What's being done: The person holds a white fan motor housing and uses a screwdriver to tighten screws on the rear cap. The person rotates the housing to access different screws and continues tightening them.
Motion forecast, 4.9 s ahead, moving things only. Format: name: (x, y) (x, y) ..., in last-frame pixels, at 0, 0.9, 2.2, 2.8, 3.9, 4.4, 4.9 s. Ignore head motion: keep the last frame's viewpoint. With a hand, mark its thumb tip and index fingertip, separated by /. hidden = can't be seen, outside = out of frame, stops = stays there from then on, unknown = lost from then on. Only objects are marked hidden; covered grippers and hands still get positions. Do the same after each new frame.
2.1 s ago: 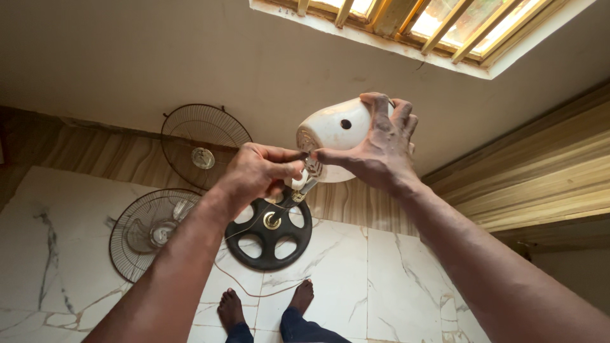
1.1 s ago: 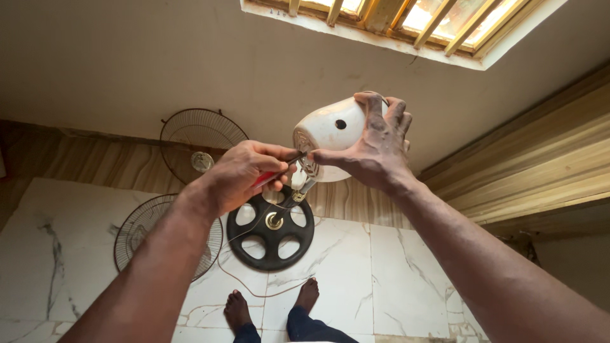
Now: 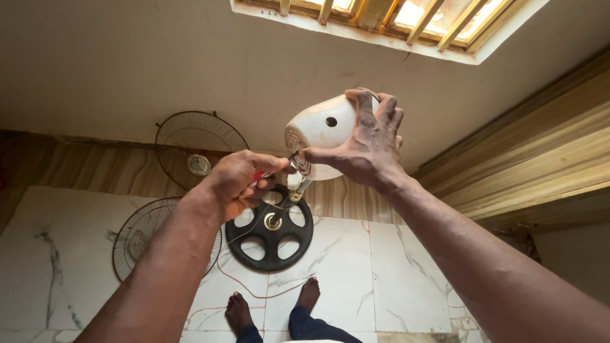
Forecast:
red-handled screwdriver: (269, 171) (283, 160) (287, 158) (285, 167) (294, 160) (296, 155) (274, 158)
left hand: (287, 159)/(298, 171) (285, 166)/(280, 159) (278, 167)/(293, 157) (284, 156)/(304, 167) (296, 161)/(301, 160) (286, 162)/(298, 164) (276, 165)/(280, 166)
right hand: (305, 159)/(350, 96) (306, 159)/(350, 96) (309, 160)/(352, 97) (312, 159)/(353, 97) (315, 157)/(358, 96) (314, 157)/(358, 96) (361, 115)/(367, 99)

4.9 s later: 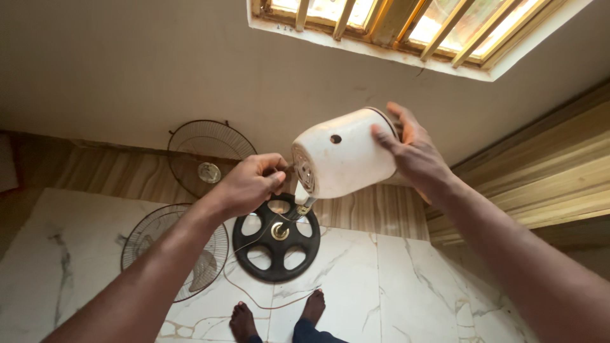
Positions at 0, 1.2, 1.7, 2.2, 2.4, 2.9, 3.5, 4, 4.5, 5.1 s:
red-handled screwdriver: (284, 168) hidden (259, 176) (272, 178) (276, 176) (277, 177) (296, 161) (302, 162) (301, 161) (292, 161)
left hand: (286, 175)/(290, 175) (342, 184)/(292, 122) (261, 170)/(271, 167) (278, 170)/(291, 162) (283, 169)/(295, 162) (287, 169)/(300, 170) (296, 161)/(302, 168) (294, 161)/(303, 177) (299, 167)/(306, 160) (296, 165)/(305, 162)
right hand: (372, 129)/(377, 113) (392, 128)/(369, 132) (305, 161)/(378, 112) (318, 172)/(377, 110) (316, 173)/(376, 108) (316, 174)/(370, 107) stops

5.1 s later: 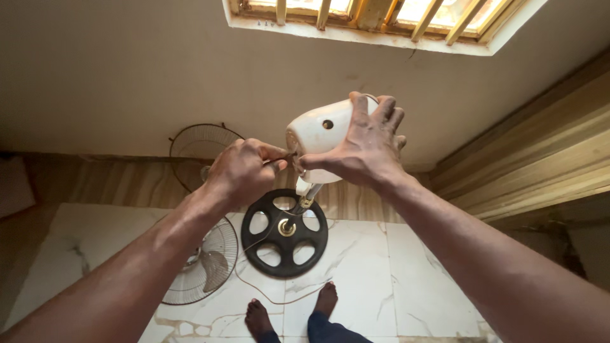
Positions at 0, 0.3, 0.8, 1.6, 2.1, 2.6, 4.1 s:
white fan motor housing: (330, 137) (329, 137) (328, 151) (314, 151) (315, 146) (313, 143) (332, 131)
red-handled screwdriver: (278, 159) (281, 160) (275, 117) hidden hidden hidden (283, 153)
left hand: (282, 163)/(293, 159) (277, 166)/(276, 178) (305, 125)/(283, 123) (290, 127)/(260, 142) (300, 122)/(271, 128) (309, 105)/(289, 109) (301, 95)/(312, 111)
right hand: (303, 167)/(355, 98) (294, 171)/(353, 95) (354, 129)/(361, 91) (380, 147)/(348, 141) (372, 180)/(350, 152) (339, 188)/(341, 167) (366, 162)/(361, 149)

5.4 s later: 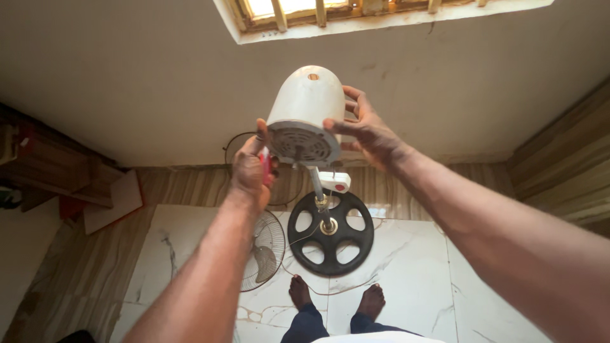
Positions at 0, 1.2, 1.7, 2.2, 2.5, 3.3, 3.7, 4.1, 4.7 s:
white fan motor housing: (306, 116) (331, 122) (324, 130) (322, 135) (330, 135) (317, 135) stops
red-handled screwdriver: (266, 165) (272, 162) (253, 131) (255, 122) (260, 122) (249, 123) stops
white switch box with red dial: (335, 182) (335, 182) (335, 182) (335, 182) (335, 182) (391, 270) (392, 272) (398, 241) (416, 257)
left hand: (257, 121)/(277, 141) (268, 130)/(272, 134) (274, 128)/(267, 131) (275, 119)/(266, 124) (283, 118)/(272, 125) (270, 119)/(261, 124) stops
right hand: (329, 125)/(341, 88) (387, 94)/(361, 99) (372, 125)/(356, 117) (386, 134)/(366, 130) (336, 189)/(325, 177) (355, 216)/(353, 210) (351, 218)/(347, 215) (373, 257)/(383, 250) (409, 233)/(376, 233)

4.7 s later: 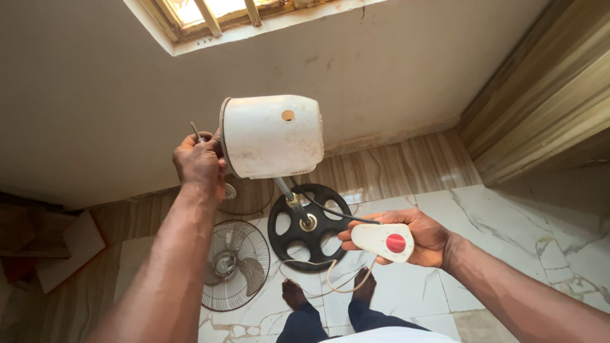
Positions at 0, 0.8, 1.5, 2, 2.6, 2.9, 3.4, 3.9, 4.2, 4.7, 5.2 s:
white fan motor housing: (272, 136) (281, 137) (287, 136) (280, 138) (269, 129) (261, 130) (270, 122) (280, 135) (285, 134) (266, 135) (268, 138)
red-handled screwdriver: (198, 136) (205, 137) (209, 139) (205, 143) (224, 183) (230, 190) (228, 182) (197, 164) (181, 133) hidden hidden
white switch box with red dial: (384, 241) (374, 231) (312, 192) stops
left hand: (219, 128)/(211, 135) (226, 127)/(218, 137) (232, 129)/(222, 139) (228, 130)/(221, 140) (252, 165)/(240, 178) (260, 173)/(249, 183) (246, 172)/(246, 185) (210, 166)/(214, 176) (199, 126)/(197, 132) (208, 45)/(206, 46) (189, 65)/(191, 67)
right hand: (380, 216)/(351, 222) (364, 212)/(357, 218) (333, 157)/(317, 160) (338, 136)/(317, 128) (311, 86)/(297, 102) (294, 80)/(283, 99) (295, 79)/(290, 86) (292, 78)/(296, 89) (285, 95)/(306, 84) (249, 124)/(296, 88) (255, 118)/(265, 86)

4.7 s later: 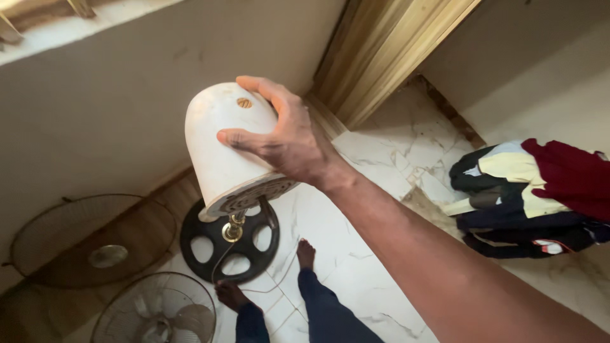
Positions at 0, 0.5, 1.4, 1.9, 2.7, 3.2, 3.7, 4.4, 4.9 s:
white fan motor housing: (235, 148) (246, 149) (246, 147) (246, 147) (246, 147) (246, 147) (246, 147) (221, 164) (204, 156)
red-handled screwdriver: hidden hidden outside outside outside outside outside (124, 210) (165, 249)
left hand: (24, 57)/(18, 59) outside outside outside (6, 93)/(3, 96) (10, 131)/(11, 133) (23, 162)/(26, 166) (159, 184)/(157, 180) (195, 212)/(184, 213)
right hand: (222, 140)/(242, 82) (222, 131)/(214, 88) outside outside outside/(8, 102) outside/(13, 142) outside/(16, 175) (189, 153)/(163, 126) (209, 155)/(164, 119)

